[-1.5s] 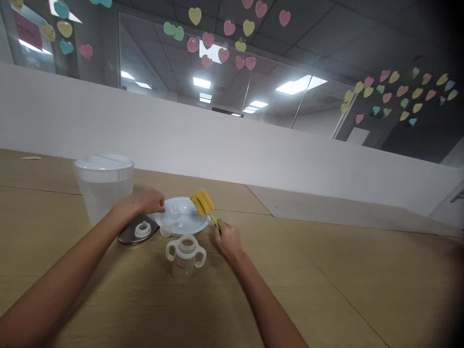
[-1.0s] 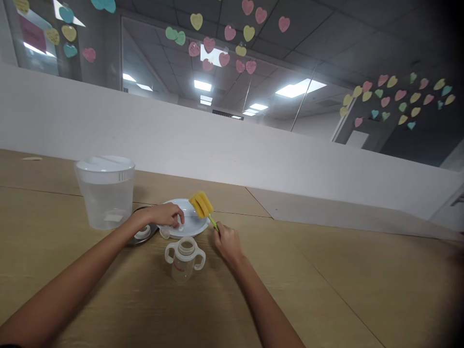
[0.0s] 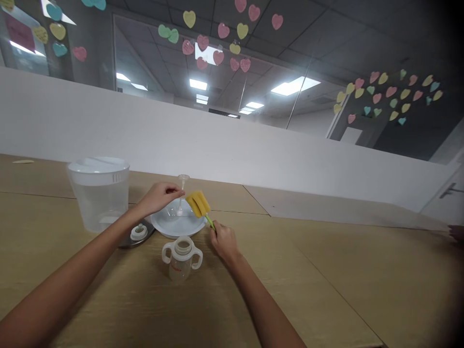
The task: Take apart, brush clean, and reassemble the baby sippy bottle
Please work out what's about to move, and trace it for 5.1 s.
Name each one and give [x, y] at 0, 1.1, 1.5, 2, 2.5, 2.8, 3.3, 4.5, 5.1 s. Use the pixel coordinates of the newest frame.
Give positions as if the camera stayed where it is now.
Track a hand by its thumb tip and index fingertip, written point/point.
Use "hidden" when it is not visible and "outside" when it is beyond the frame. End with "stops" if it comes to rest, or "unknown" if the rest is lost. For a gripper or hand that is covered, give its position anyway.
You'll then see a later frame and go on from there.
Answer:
yellow sponge brush with green handle: [204, 211] [202, 211] [201, 213] [201, 212] [211, 206] [211, 205] [211, 205] [209, 206] [226, 201]
clear nipple with straw: [183, 189] [185, 188] [180, 183] [181, 186] [184, 188] [191, 197] [203, 206] [187, 241] [184, 239]
left hand: [184, 192]/[182, 196] [186, 192]/[188, 187] [184, 187]/[183, 184] [186, 193]/[183, 192] [186, 194]/[183, 193] [188, 200]/[186, 199] [199, 213]/[196, 211] [185, 239]/[189, 241] [173, 217]/[178, 210]
right hand: [214, 230]/[212, 230] [213, 230]/[211, 231] [213, 231]/[210, 230] [213, 230]/[210, 230] [216, 227]/[213, 223] [218, 227]/[215, 220] [218, 227]/[215, 223] [218, 228]/[215, 226] [222, 226]/[222, 218]

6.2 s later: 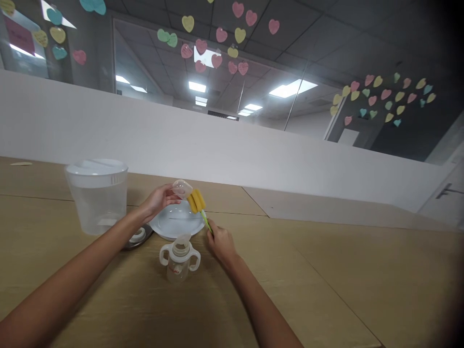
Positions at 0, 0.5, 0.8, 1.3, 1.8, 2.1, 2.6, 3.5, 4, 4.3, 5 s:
yellow sponge brush with green handle: [201, 209] [199, 210] [198, 211] [197, 214] [195, 216] [198, 212] [222, 213] [216, 220] [216, 220] [216, 220] [219, 216]
clear dome bottle cap: [182, 189] [186, 194] [187, 195] [191, 202] [184, 206] [178, 192] [168, 190] [138, 207] [141, 216] stops
left hand: [176, 186]/[182, 188] [180, 189]/[185, 194] [181, 189]/[184, 196] [187, 194]/[192, 196] [187, 216]/[192, 200] [184, 194]/[183, 186] [181, 192]/[182, 183] [142, 212]/[148, 204] [145, 221]/[148, 215] [149, 214]/[153, 205] [191, 245]/[199, 233]
right hand: [210, 231]/[207, 220] [208, 233]/[204, 221] [208, 234]/[203, 222] [207, 234]/[203, 223] [205, 236]/[201, 225] [207, 232]/[203, 222] [221, 233]/[222, 230] [215, 234]/[217, 238] [216, 234]/[217, 237] [216, 235]/[217, 238] [210, 225]/[204, 217]

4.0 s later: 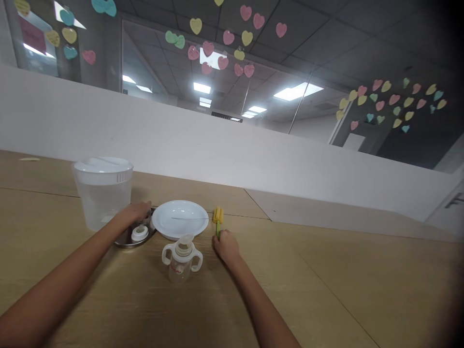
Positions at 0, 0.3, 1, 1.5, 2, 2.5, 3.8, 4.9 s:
yellow sponge brush with green handle: [218, 221] [218, 221] [203, 239] stops
clear nipple with straw: [185, 242] [185, 242] [186, 237] [185, 230] [186, 203] [179, 191] [179, 191] [187, 189]
thin wire straw brush: [191, 218] [191, 218] [191, 218] [191, 218] [191, 218] [191, 204] [174, 185] [175, 184]
left hand: [148, 220]/[151, 214] [152, 213]/[156, 205] [194, 246]/[202, 234] [190, 244]/[190, 236] [193, 209]/[197, 191] [181, 196]/[178, 179] [183, 194]/[180, 179] [187, 194]/[188, 182]
right hand: [218, 236]/[219, 239] [218, 236]/[219, 239] [212, 227]/[207, 218] [210, 224]/[207, 215] [210, 221]/[206, 214] [207, 198]/[205, 196] [196, 187]/[192, 176] [197, 182]/[194, 174]

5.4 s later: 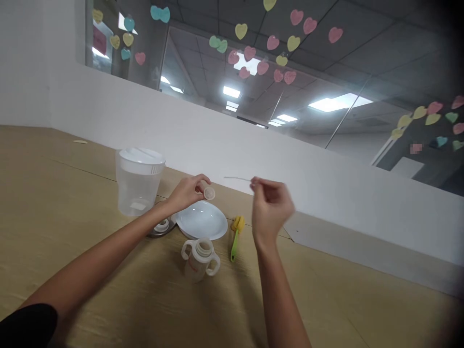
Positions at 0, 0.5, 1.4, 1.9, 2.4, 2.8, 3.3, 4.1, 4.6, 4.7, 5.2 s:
clear nipple with straw: [209, 193] [220, 199] [209, 213] [226, 205] [219, 214] [212, 227] hidden hidden [215, 238] [215, 240] [210, 238]
thin wire straw brush: [240, 179] [228, 199] [218, 218] [198, 223] stops
white screw collar ring: [162, 225] [162, 225] [162, 225] [162, 225] [162, 225] [161, 225] [206, 203] [222, 210] [217, 242] [216, 244] [209, 244]
left hand: [207, 196]/[210, 185] [220, 204]/[225, 187] [210, 219]/[215, 203] [218, 213]/[232, 186] [169, 216]/[166, 213] [167, 229]/[167, 223] [200, 203]/[202, 205] [219, 210]/[218, 215] [224, 230]/[219, 230] [223, 235]/[218, 234] [199, 248]/[206, 225]
right hand: [257, 186]/[256, 182] [222, 212]/[220, 209] [221, 216]/[218, 215] [217, 202]/[213, 191] [211, 211]/[209, 200] [203, 224]/[205, 210] [193, 217]/[208, 193] [211, 214]/[216, 209] [215, 254]/[221, 240] [215, 256]/[221, 242] [208, 258]/[208, 235]

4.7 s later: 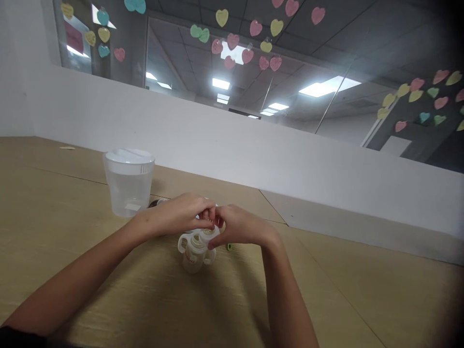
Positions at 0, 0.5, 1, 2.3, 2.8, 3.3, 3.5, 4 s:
clear nipple with straw: [207, 230] [205, 229] [201, 229] [196, 231] [197, 231] [197, 231] [197, 231] hidden
clear dome bottle cap: [163, 204] [163, 204] [163, 204] [163, 204] [164, 204] [165, 204] [165, 194] [200, 219]
white screw collar ring: [207, 233] [203, 235] [200, 238] [195, 239] stops
left hand: [215, 225]/[210, 225] [194, 240]/[200, 218] [185, 252]/[187, 238] [181, 253]/[188, 240] [173, 239]/[186, 227] [165, 211]/[167, 204] [169, 198]/[171, 189] [200, 234]/[202, 220]
right hand: [210, 246]/[214, 232] [204, 248]/[203, 227] [202, 231]/[196, 229] [198, 221]/[194, 211] [195, 225]/[193, 220] [191, 234]/[192, 219] [191, 222]/[195, 206] [197, 242]/[198, 193]

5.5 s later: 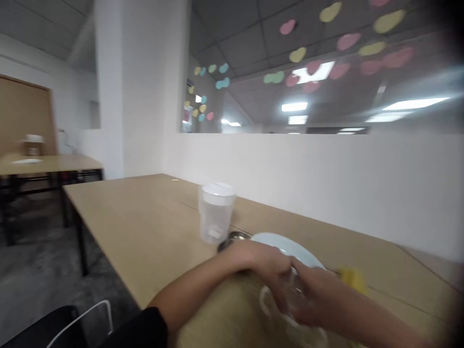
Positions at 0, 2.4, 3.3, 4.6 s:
clear dome bottle cap: [294, 285] [311, 303] [306, 281] [318, 312]
clear bottle with white handles: [291, 317] hidden [305, 343] [306, 346]

